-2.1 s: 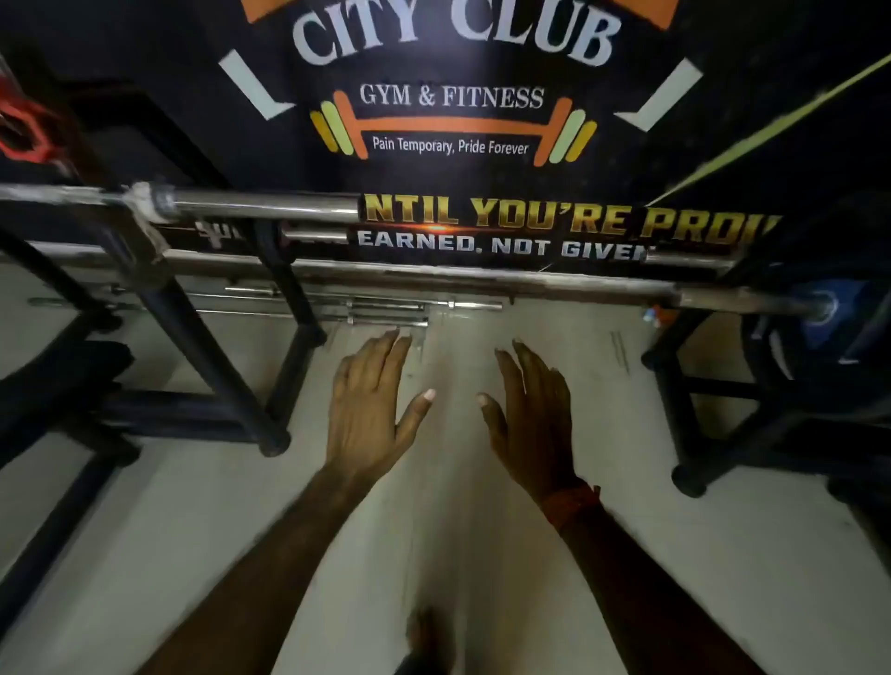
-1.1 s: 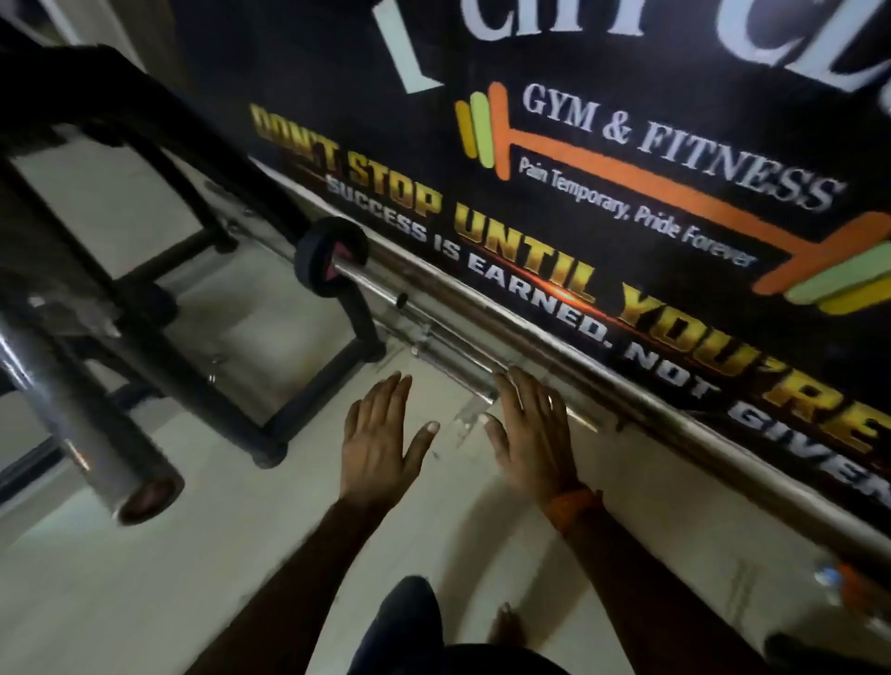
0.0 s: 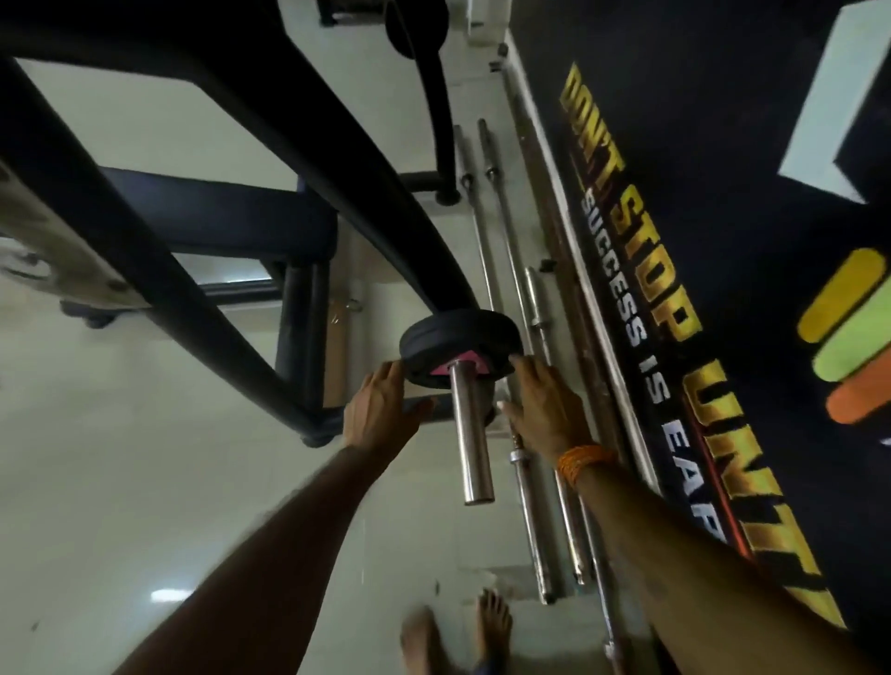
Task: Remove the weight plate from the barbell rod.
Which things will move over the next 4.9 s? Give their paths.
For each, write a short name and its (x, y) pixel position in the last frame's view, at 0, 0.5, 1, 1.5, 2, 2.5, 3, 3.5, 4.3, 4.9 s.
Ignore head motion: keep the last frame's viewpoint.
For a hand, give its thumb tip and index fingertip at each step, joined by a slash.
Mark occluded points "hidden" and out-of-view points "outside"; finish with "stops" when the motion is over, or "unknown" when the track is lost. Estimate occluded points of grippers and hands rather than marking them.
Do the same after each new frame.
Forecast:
black weight plate with pink triangle: (461, 355) (460, 357) (462, 378) (481, 512) outside outside outside outside outside outside
left hand: (434, 400)/(410, 359) (439, 367)/(409, 352) (434, 391)/(419, 373) (440, 531)/(424, 522) outside outside unknown
right hand: (502, 406)/(512, 359) (491, 365)/(516, 337) (490, 392)/(512, 358) (513, 533)/(539, 492) outside outside unknown

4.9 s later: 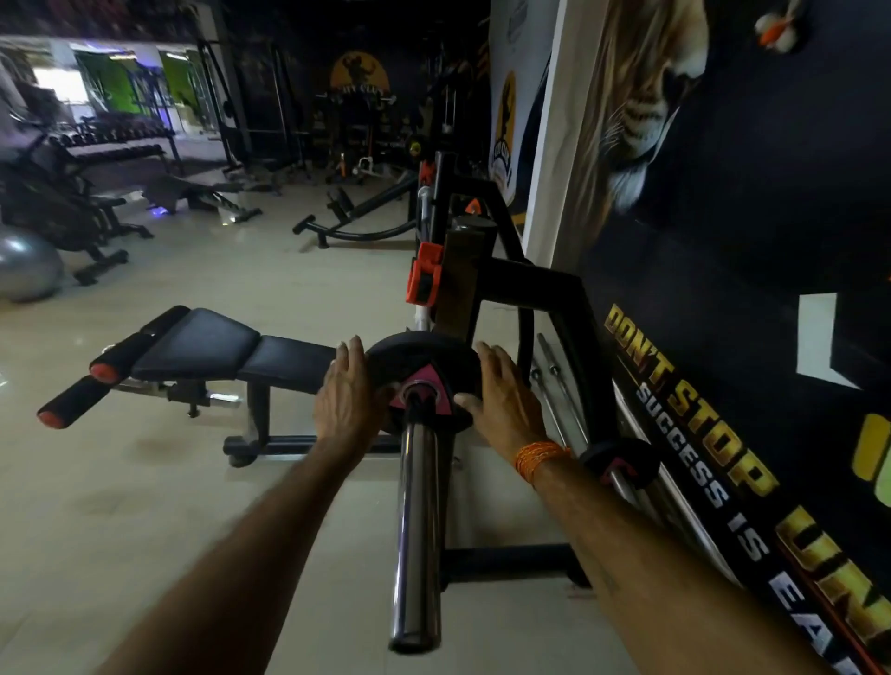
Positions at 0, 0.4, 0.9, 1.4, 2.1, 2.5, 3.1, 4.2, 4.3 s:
black weight plate with pink triangle: (618, 463) (618, 463) (618, 463) (615, 460) (667, 562) outside outside (411, 536) (409, 501)
left hand: (396, 391)/(363, 347) (564, 470)/(532, 408) (630, 474)/(599, 442) (604, 472)/(585, 453) (643, 575)/(631, 554) outside outside (369, 548)/(339, 460) (366, 519)/(340, 435)
right hand: (458, 397)/(481, 342) (583, 472)/(595, 435) (661, 474)/(666, 446) (636, 474)/(642, 446) (701, 578)/(702, 542) outside/(792, 663) outside/(695, 671) (459, 543)/(496, 472) (460, 513)/(476, 439)

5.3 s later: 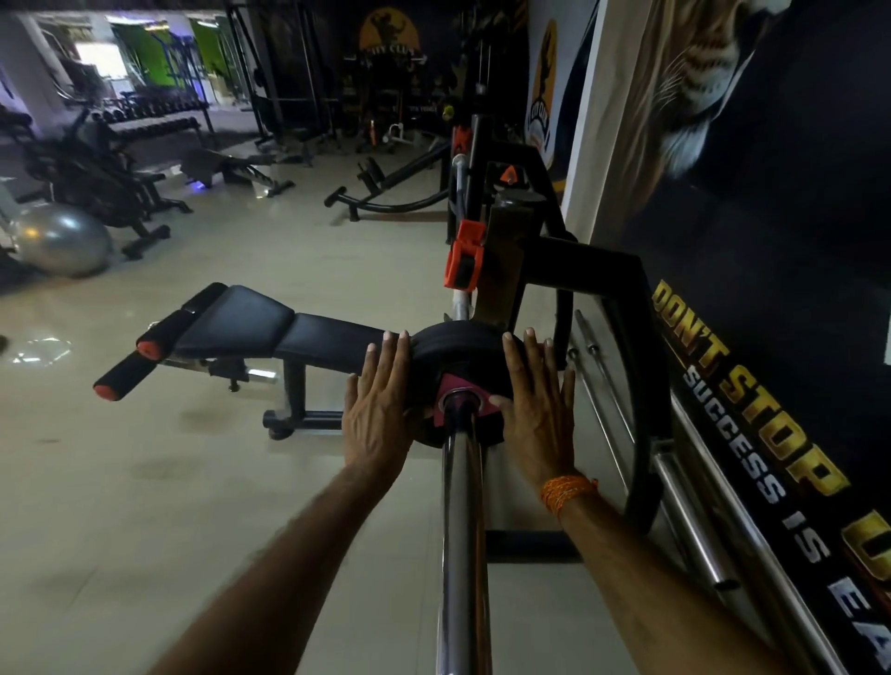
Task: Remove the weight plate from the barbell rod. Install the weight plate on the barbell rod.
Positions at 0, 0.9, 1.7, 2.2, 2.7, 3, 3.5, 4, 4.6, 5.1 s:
black weight plate with pink triangle: (461, 390) (358, 426) hidden hidden hidden hidden hidden hidden hidden hidden
left hand: (428, 409)/(399, 341) outside outside outside outside outside (102, 196)/(108, 194) (209, 175)/(217, 175) (309, 158)/(319, 158) (381, 156)/(390, 157)
right hand: (494, 397)/(513, 338) (62, 527)/(95, 489) outside outside outside (27, 228)/(44, 230) (131, 202)/(145, 205) (223, 179)/(236, 184) (317, 166)/(327, 171) (386, 161)/(394, 166)

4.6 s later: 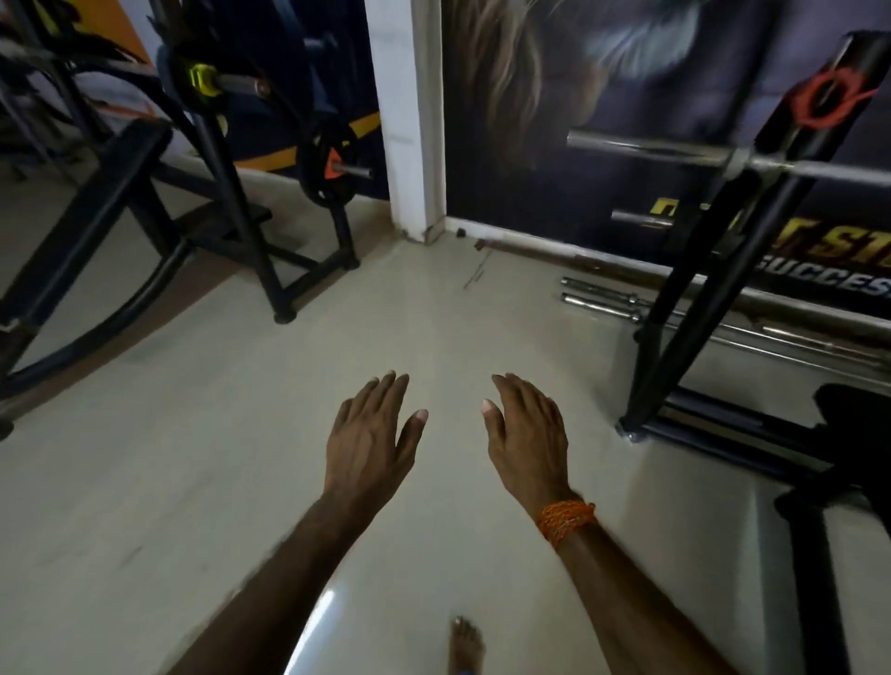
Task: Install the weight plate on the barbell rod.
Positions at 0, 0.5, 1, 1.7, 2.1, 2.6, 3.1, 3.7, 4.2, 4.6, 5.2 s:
black weight plate with pink triangle: hidden (678, 225) (678, 225) (678, 225) (678, 225) (678, 225) (679, 229) (649, 233) (582, 215) (550, 169) (548, 148)
left hand: (420, 412)/(400, 378) (430, 237)/(423, 228) (467, 175)/(466, 171) (541, 145)/(546, 144) (585, 144)/(591, 149) (648, 172)/(659, 175) (670, 214)/(682, 209) (646, 211)/(655, 208) (588, 177)/(595, 190) (548, 132)/(561, 134) (535, 94)/(557, 92)
right hand: (489, 403)/(496, 385) (474, 243)/(484, 242) (500, 188)/(512, 192) (559, 163)/(574, 164) (594, 165)/(610, 167) (647, 192)/(665, 194) (670, 222)/(675, 223) (643, 224)/(651, 223) (575, 211)/(584, 210) (542, 137)/(551, 145) (520, 94)/(528, 99)

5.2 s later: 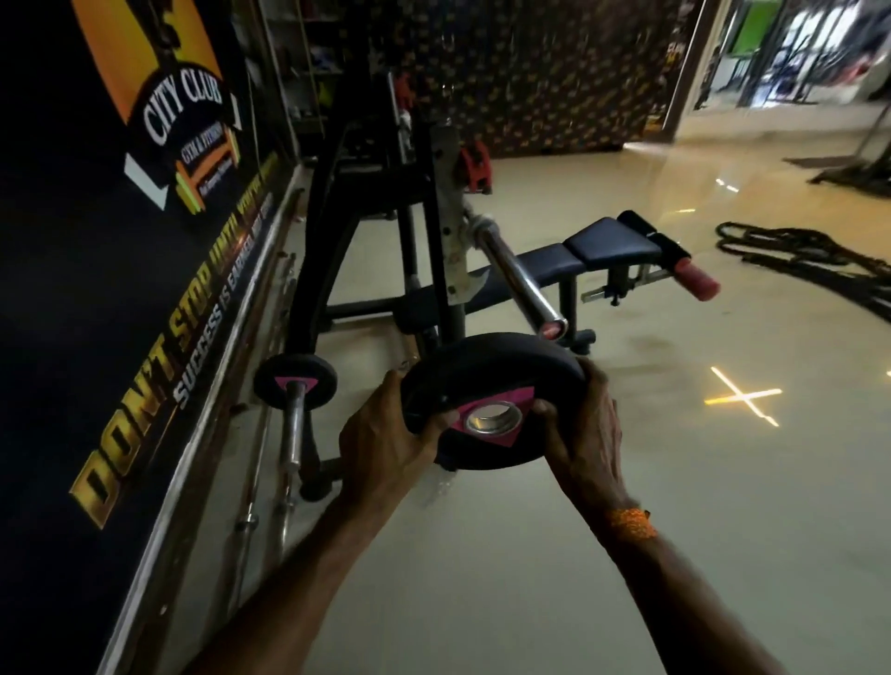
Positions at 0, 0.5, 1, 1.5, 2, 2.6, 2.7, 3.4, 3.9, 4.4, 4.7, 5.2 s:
black weight plate with pink triangle: (494, 405) (552, 338) (535, 338) (510, 295) (484, 254) (482, 246) (482, 242) stops
black weight plate with pink triangle: (295, 381) (295, 381) (295, 381) (295, 381) (295, 381) (295, 381) (295, 381) (295, 381) (295, 381) (296, 376) (298, 378) (296, 428)
left hand: (459, 408)/(412, 379) (545, 325)/(499, 313) (538, 321)/(490, 319) (505, 288)/(486, 235) (471, 246)/(457, 199) (466, 239)/(452, 193) (474, 239)/(451, 201) (327, 336)/(302, 316) (254, 378)/(236, 364) (276, 382)/(258, 370) (280, 380)/(265, 373) (272, 429)/(252, 420)
right hand: (537, 400)/(568, 362) (606, 313)/(624, 285) (597, 307)/(604, 287) (548, 281)/(567, 224) (511, 240)/(526, 194) (509, 222)/(519, 189) (507, 218)/(515, 191) (373, 322)/(378, 300) (308, 370)/(324, 345) (315, 376)/(322, 356) (317, 374)/(321, 363) (324, 422)/(322, 408)

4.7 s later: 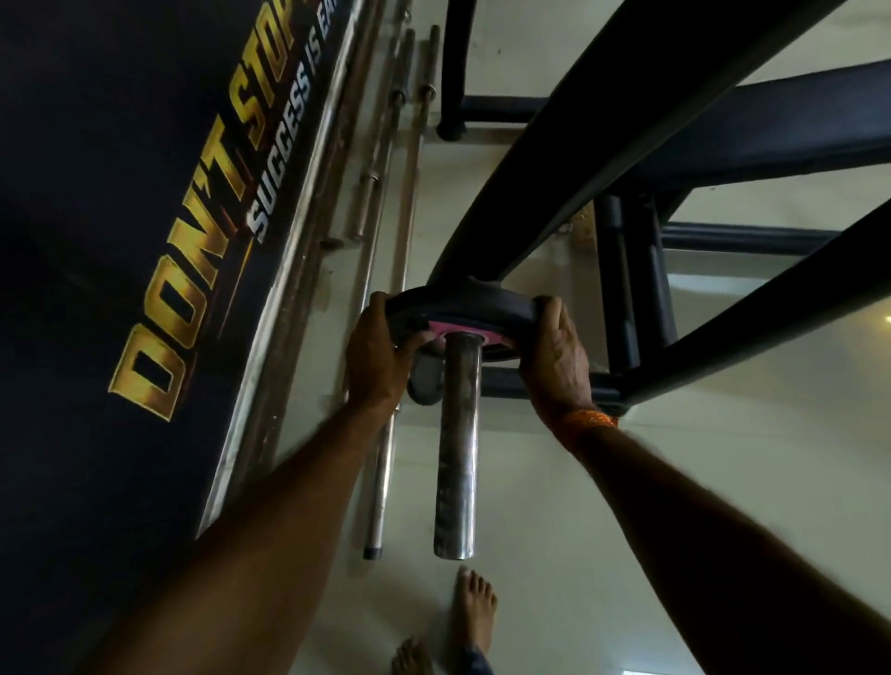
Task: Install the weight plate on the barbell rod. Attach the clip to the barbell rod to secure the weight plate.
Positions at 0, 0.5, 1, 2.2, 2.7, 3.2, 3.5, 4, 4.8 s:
black weight plate with pink triangle: (464, 322) (459, 458) outside hidden hidden hidden hidden hidden hidden
left hand: (432, 329)/(401, 302) (421, 469)/(378, 427) outside unknown
right hand: (515, 337)/(527, 312) (528, 475)/(533, 452) outside unknown

